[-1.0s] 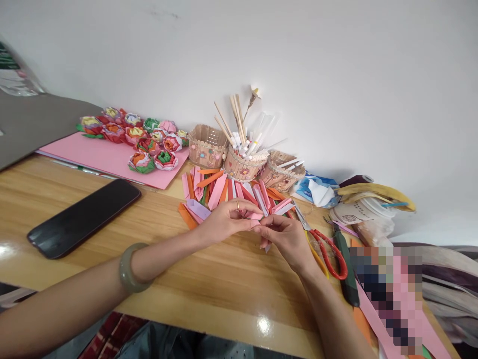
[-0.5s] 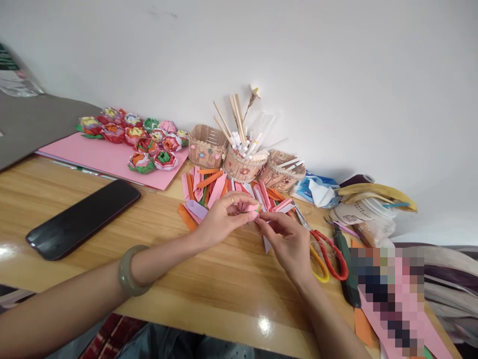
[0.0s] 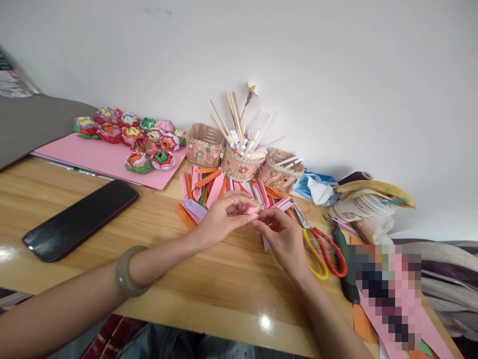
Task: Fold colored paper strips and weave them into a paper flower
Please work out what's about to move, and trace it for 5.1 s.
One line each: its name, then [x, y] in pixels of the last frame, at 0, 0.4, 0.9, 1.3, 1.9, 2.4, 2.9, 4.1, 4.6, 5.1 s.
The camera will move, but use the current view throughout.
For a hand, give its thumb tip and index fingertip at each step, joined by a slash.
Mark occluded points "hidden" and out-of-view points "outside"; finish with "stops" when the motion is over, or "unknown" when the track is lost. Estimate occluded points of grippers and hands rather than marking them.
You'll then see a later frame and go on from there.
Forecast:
pink woven paper flower: [252, 211] [249, 209] [252, 210] [257, 221] [256, 204] [255, 206] stops
left hand: [255, 215]/[257, 207] [253, 214]/[257, 205] [245, 198]/[254, 195] [249, 203]/[250, 226] [258, 218]/[256, 192] [260, 219]/[259, 193] [258, 219]/[258, 193] [258, 222]/[257, 199] [259, 221]/[257, 198] [255, 216]/[253, 194]
right hand: [254, 220]/[257, 220] [259, 223]/[256, 220] [267, 213]/[266, 199] [266, 221]/[263, 210] [270, 216]/[267, 218] [268, 216]/[265, 215] [266, 218]/[263, 218] [264, 222]/[257, 225] [264, 219]/[255, 222] [264, 217]/[256, 220]

